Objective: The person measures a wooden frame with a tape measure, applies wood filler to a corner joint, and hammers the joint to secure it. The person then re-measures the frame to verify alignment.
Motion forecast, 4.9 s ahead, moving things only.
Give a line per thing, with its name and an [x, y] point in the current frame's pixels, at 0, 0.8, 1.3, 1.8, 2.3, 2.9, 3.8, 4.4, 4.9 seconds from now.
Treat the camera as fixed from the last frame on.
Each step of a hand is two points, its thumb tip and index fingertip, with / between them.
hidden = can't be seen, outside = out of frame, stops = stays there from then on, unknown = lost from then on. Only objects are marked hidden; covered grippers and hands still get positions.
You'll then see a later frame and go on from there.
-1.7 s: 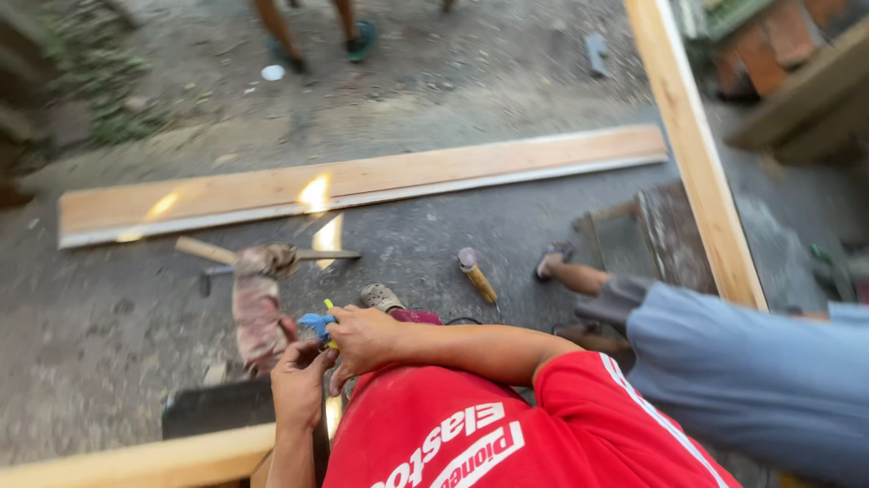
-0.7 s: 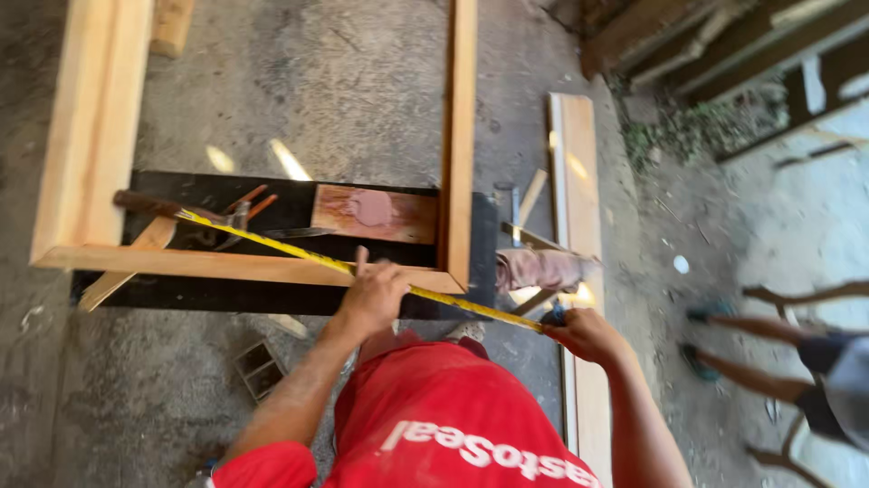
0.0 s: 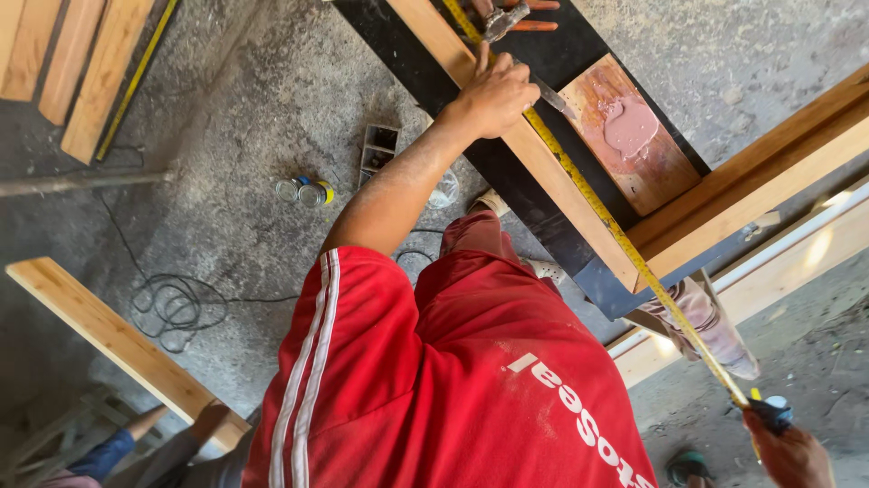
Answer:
yellow tape measure: [755, 411] [763, 313] [758, 318] [753, 319] [758, 317] [682, 284] [519, 135] [353, 20] outside
long wooden frame jamb: [760, 183] [760, 183] [760, 183] [760, 183] [760, 183] [760, 183] [760, 183] [642, 244] [640, 251]
left hand: [516, 101]/[521, 104] [457, 68]/[464, 69] [461, 68]/[461, 69] [461, 65]/[462, 66] [470, 59]/[469, 60] [596, 232]/[598, 229] [504, 134]/[523, 113] [342, 16]/[356, 0] [426, 21]/[442, 1]
right hand: [733, 413]/[741, 405] [719, 327]/[732, 337] [713, 328]/[721, 340] [710, 325]/[716, 334] [716, 329]/[720, 334] [619, 303]/[648, 267] [519, 154]/[553, 121] [631, 254]/[674, 261] [655, 261]/[673, 262]

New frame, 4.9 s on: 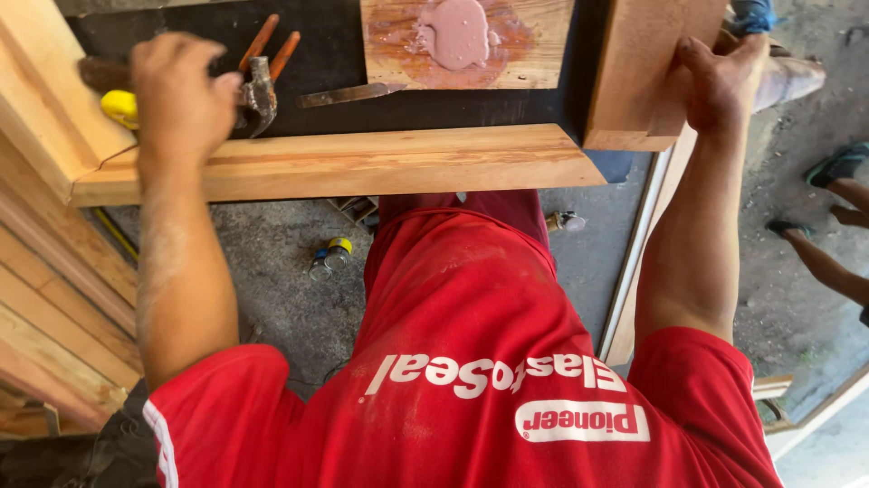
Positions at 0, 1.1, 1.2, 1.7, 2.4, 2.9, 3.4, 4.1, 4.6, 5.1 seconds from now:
metal filler knife: [350, 95] [594, 19] [663, 34] [722, 114] [680, 114] [736, 95] [709, 111] [692, 122] [559, 134] [556, 128]
small mixing board with pink filler: [464, 39] [464, 39] [503, 13] [543, 6] [687, 62] [747, 54] [745, 62] outside outside outside
short mitered wooden frame crosspiece: [339, 165] [339, 165] [339, 165] [339, 165] [339, 165] [339, 165] [339, 165] [339, 165] [315, 117] [314, 106]
long wooden frame jamb: [649, 61] [599, 74] stops
left hand: [230, 87]/[219, 58] [426, 79]/outside [385, 90]/outside [433, 49]/outside [535, 123]/outside [574, 120]/outside [579, 123]/outside outside [460, 155]/[471, 115] [464, 126]/[466, 95]
right hand: [682, 47]/[710, 24] [578, 61]/[577, 29] [645, 67]/[644, 33] [708, 158]/[720, 128] [650, 161]/[671, 128] [716, 145]/[718, 136] [699, 151]/[700, 139] [664, 154]/[666, 133] [566, 181]/[568, 165] [577, 176]/[572, 165]

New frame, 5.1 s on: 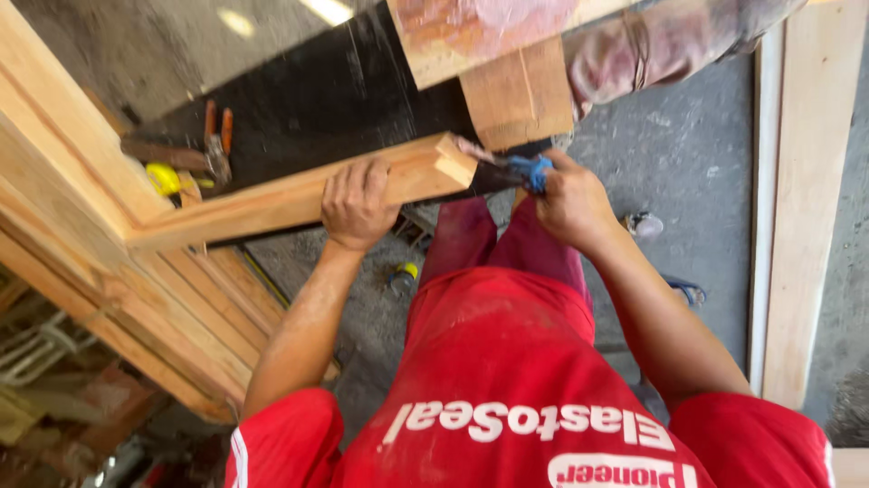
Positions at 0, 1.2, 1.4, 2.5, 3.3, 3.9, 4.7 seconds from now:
metal filler knife: [492, 159] [494, 156] [483, 152] [498, 160] [508, 165] [498, 166] [508, 149]
short mitered wooden frame crosspiece: [301, 195] [328, 169] [333, 166] [336, 158] [336, 161] [335, 163] [332, 150]
right hand: [535, 197]/[524, 189] [528, 189]/[521, 175] [511, 186]/[505, 174] [532, 195]/[531, 185] [540, 192]/[530, 185] [539, 198]/[534, 191] [538, 178]/[530, 166]

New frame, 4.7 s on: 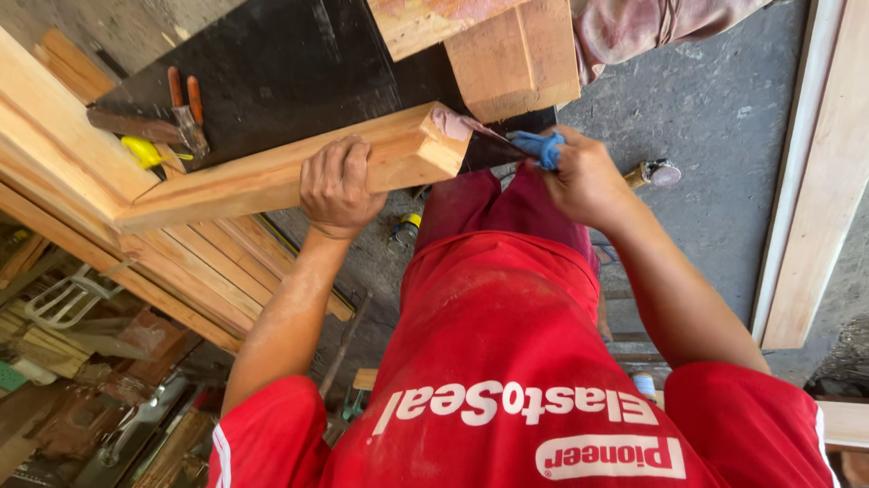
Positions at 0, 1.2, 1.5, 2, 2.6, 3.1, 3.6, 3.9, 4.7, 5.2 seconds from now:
metal filler knife: [498, 138] [468, 158] [484, 143] [478, 135] [499, 153] [504, 150] [498, 142] [493, 164] [461, 171] [458, 168]
right hand: [533, 169]/[524, 157] [507, 179]/[503, 168] [531, 168]/[518, 157] [500, 147]/[490, 128] [526, 166]/[518, 152] [548, 180]/[537, 171] [535, 175]/[525, 165] [531, 183]/[520, 163] [510, 198]/[509, 187] [509, 198]/[503, 191]

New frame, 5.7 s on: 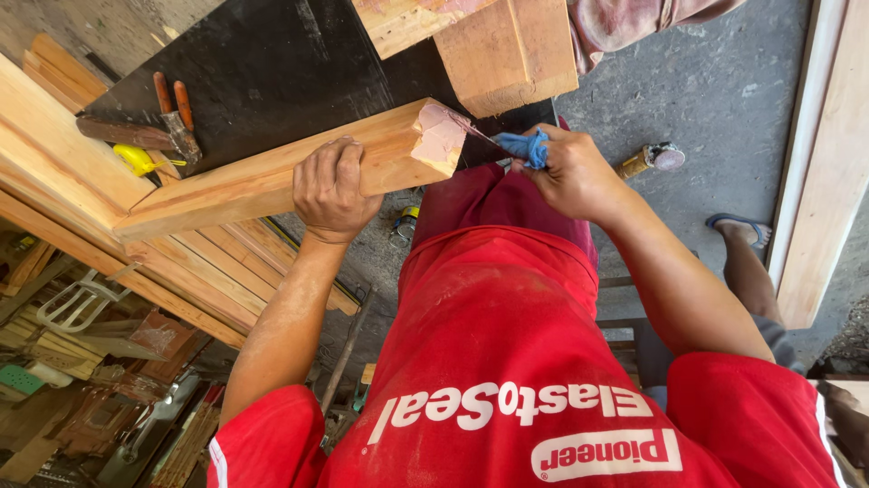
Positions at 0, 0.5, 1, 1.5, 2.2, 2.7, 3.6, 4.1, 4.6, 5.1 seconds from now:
metal filler knife: [487, 138] [484, 172] [501, 157] [492, 149] [469, 168] [478, 180] [514, 143] [505, 139] [515, 134] [542, 129]
short mitered wooden frame crosspiece: [289, 176] [289, 173] [288, 176] [288, 172] [295, 181] [292, 176] [284, 168] [286, 169] [291, 163] [297, 158]
left hand: [374, 159]/[357, 140] [377, 160]/[355, 138] [376, 161]/[358, 139] [379, 158]/[357, 136] [375, 159]/[359, 139] [376, 160]/[357, 138] [378, 155]/[357, 133] [378, 158]/[364, 134] [392, 160]/[367, 132] [390, 154]/[364, 133]
right hand: [523, 167]/[514, 158] [549, 200]/[539, 195] [553, 190]/[539, 182] [531, 168]/[527, 161] [531, 193]/[510, 187] [541, 203]/[527, 196] [542, 176]/[539, 162] [529, 161]/[529, 154] [544, 155]/[534, 140] [571, 155]/[557, 140]

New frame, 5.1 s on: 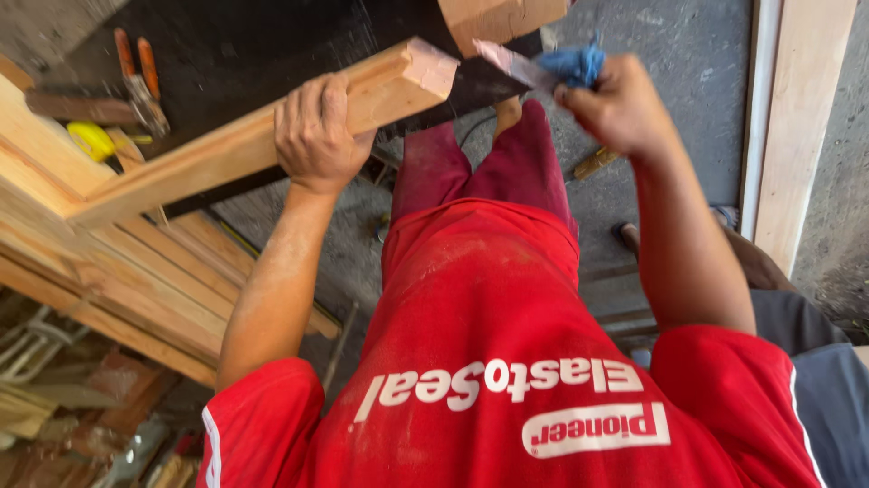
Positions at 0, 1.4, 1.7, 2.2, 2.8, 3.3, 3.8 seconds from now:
metal filler knife: [527, 73] [492, 76] [484, 63] [505, 75] outside outside outside
short mitered wooden frame crosspiece: [266, 138] [246, 132] [244, 125] [247, 120] [185, 175] stops
left hand: [369, 111]/[340, 82] [380, 96]/[356, 29] [383, 95]/[359, 28] [391, 96]/[369, 25] outside outside [313, 3]/outside
right hand: [559, 97]/[544, 84] [502, 120]/[500, 122] [495, 101]/[495, 112] [518, 114]/[513, 84] outside outside outside

